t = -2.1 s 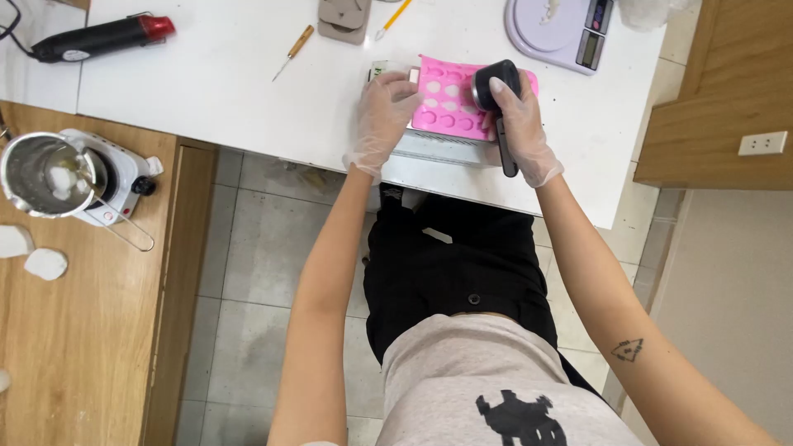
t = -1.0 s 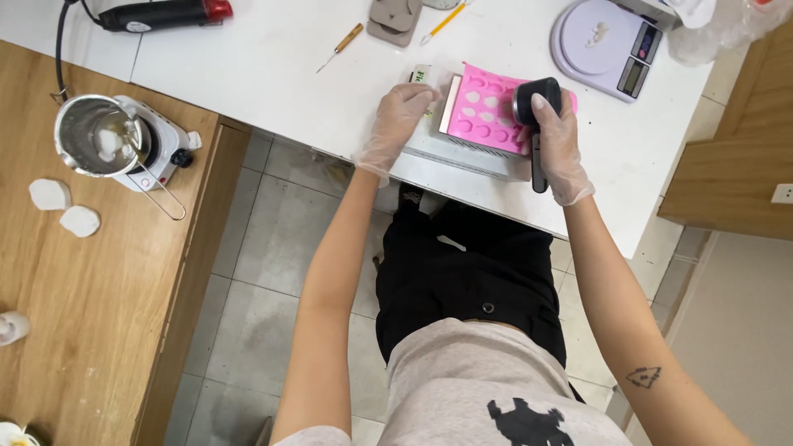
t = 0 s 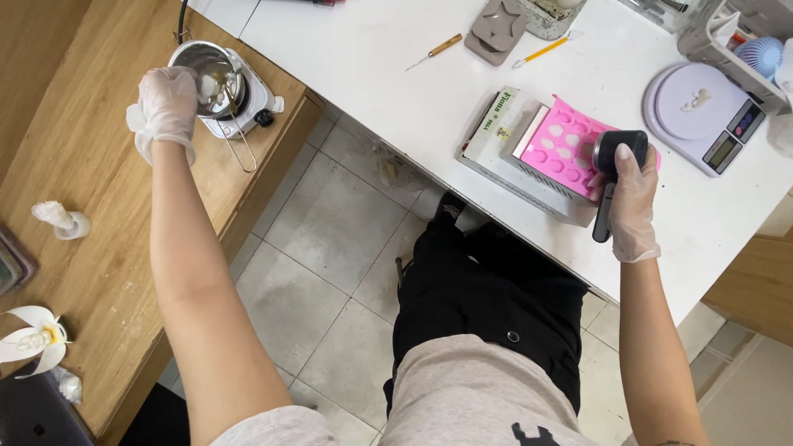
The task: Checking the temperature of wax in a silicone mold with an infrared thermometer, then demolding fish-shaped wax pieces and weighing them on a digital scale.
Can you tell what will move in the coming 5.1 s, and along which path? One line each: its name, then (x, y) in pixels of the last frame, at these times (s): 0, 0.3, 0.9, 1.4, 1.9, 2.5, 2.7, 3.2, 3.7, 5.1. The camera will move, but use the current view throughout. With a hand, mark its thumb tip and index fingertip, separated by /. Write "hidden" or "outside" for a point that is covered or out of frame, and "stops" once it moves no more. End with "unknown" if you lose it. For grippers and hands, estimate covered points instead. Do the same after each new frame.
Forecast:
thin metal stirring spoon: (224, 94) (223, 92) (226, 88) (224, 85) (229, 88) (236, 87) stops
left hand: (188, 73)/(195, 74) (201, 75)/(194, 75) (195, 79)/(194, 83) (201, 87)/(205, 78) (203, 82)/(204, 79) (220, 32)/(209, 26) (367, 98)/(357, 64) (443, 151)/(436, 111) (447, 147)/(443, 109) (444, 144)/(441, 109)

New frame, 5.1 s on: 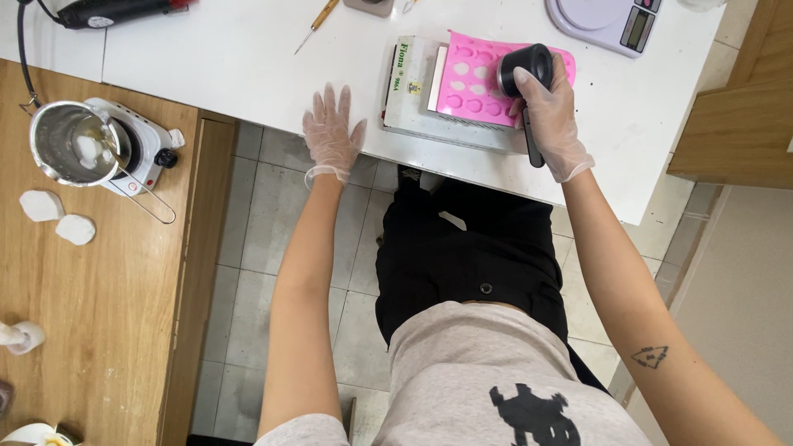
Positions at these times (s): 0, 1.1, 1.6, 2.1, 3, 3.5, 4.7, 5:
black handheld infrared thermometer: (527, 85) (527, 84) (530, 83) (534, 85) (532, 84) (530, 84) (533, 83) (548, 79)
left hand: (363, 119)/(345, 84) (341, 97)/(281, 131) (291, 111)/(281, 124) (271, 117)/(280, 123) (36, 131)/(10, 128) (57, 134)/(61, 143) (459, 90)/(441, 85) (455, 88)/(433, 96)
right hand: (517, 71)/(524, 62) (515, 70)/(523, 61) (520, 68)/(526, 60) (523, 71)/(531, 61) (522, 66)/(529, 61) (518, 67)/(527, 61) (530, 60)/(527, 62) (563, 49)/(536, 68)

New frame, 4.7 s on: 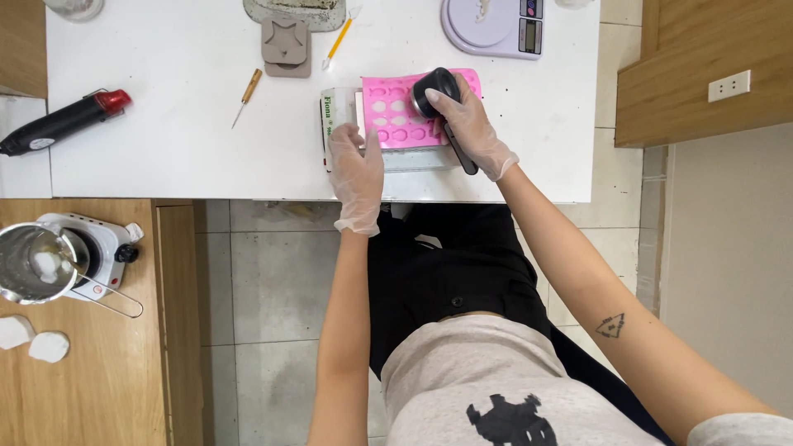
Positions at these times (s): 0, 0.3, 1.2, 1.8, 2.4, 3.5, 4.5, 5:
black handheld infrared thermometer: (441, 108) (452, 102) (516, 105) (475, 98) (443, 110) (441, 97) stops
left hand: (377, 131)/(361, 130) (374, 129)/(360, 140) (369, 149)/(363, 158) (424, 181)/(380, 180) (431, 123)/(377, 87) (404, 142)/(359, 121) stops
right hand: (429, 91)/(432, 91) (454, 75)/(442, 94) (538, 67)/(505, 99) (479, 69)/(460, 78) (440, 90)/(431, 97) (448, 74)/(428, 94) stops

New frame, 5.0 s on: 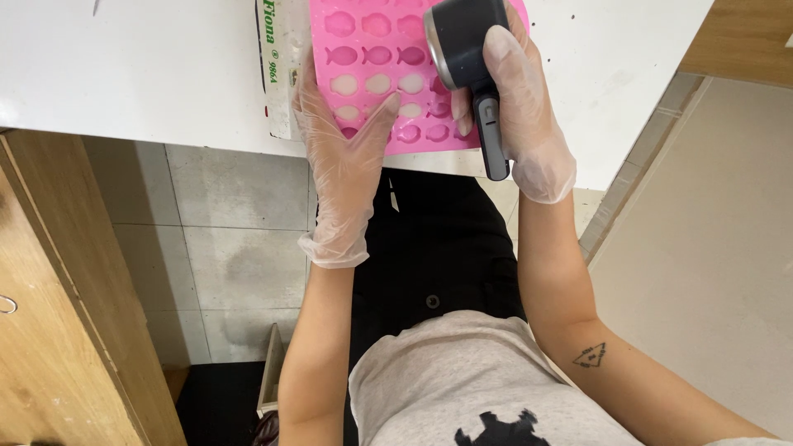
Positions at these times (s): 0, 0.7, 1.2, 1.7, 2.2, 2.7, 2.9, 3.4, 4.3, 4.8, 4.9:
black handheld infrared thermometer: (475, 62) (469, 48) (472, 24) (469, 29) (469, 21) (468, 24) (462, 21) (461, 29) (465, 29) (484, 39) (480, 34)
pink silicone fish mold: (406, 63) (403, 48) (409, 33) stops
left hand: (396, 102)/(322, 53) (363, 111)/(279, 62) (36, 192)/(3, 185) outside outside outside outside outside outside outside (89, 162)/(61, 140)
right hand: (503, 33)/(455, 34) (497, 8)/(447, 22) outside/(441, 6) outside outside outside outside outside outside outside/(470, 11) outside/(471, 9)

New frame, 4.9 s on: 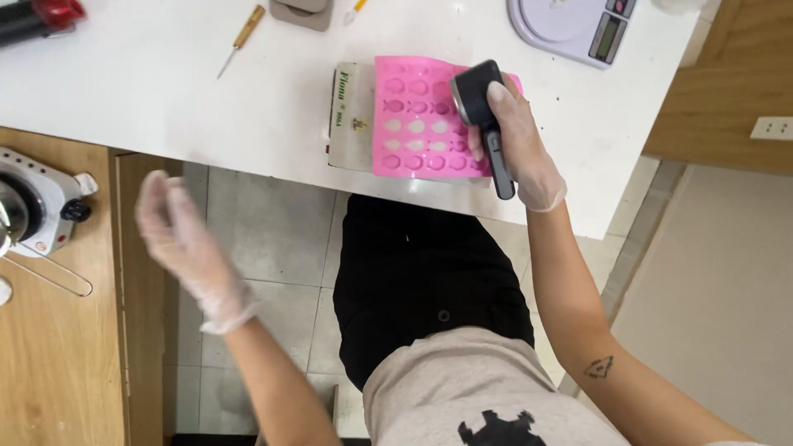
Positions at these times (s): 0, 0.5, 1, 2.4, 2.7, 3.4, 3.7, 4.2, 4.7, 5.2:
pink silicone fish mold: (441, 118) (441, 118) (434, 109) (433, 108) (433, 108) (436, 105) (438, 103) (438, 104) (441, 102) (441, 113)
left hand: (180, 191)/(159, 174) (381, 155)/(356, 133) (401, 149)/(367, 116) (398, 147)/(363, 120) (398, 147)/(362, 117) (401, 145)/(366, 113) (401, 143)/(368, 115) (399, 143)/(364, 113) (398, 136)/(364, 108) (395, 125)/(365, 104)
right hand: (497, 82)/(476, 94) (506, 78)/(472, 81) (506, 79)/(468, 87) (507, 84)/(467, 95) (509, 82)/(468, 96) (511, 84)/(474, 100) (512, 83)/(476, 97) (508, 81)/(471, 72) (505, 78)/(473, 92) (504, 75)/(472, 83)

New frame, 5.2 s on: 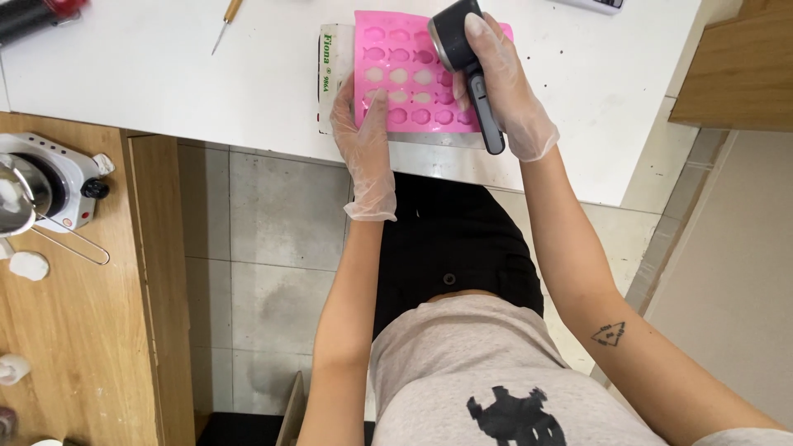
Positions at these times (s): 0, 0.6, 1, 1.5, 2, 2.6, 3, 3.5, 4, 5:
left hand: (385, 93)/(357, 76) (381, 91)/(352, 67) (376, 85)/(348, 65) (353, 84)/(345, 68) (353, 67)/(336, 73) (343, 57)/(351, 62) (391, 90)/(373, 66) (387, 84)/(361, 49) (376, 70)/(347, 48) (388, 72)/(366, 49)
right hand: (476, 20)/(454, 40) (464, 13)/(447, 38) (463, 18)/(440, 37) (464, 19)/(442, 37) (464, 15)/(440, 29) (469, 18)/(439, 32) (468, 14)/(441, 27) (472, 13)/(445, 28) (470, 12)/(447, 31) (475, 12)/(447, 25)

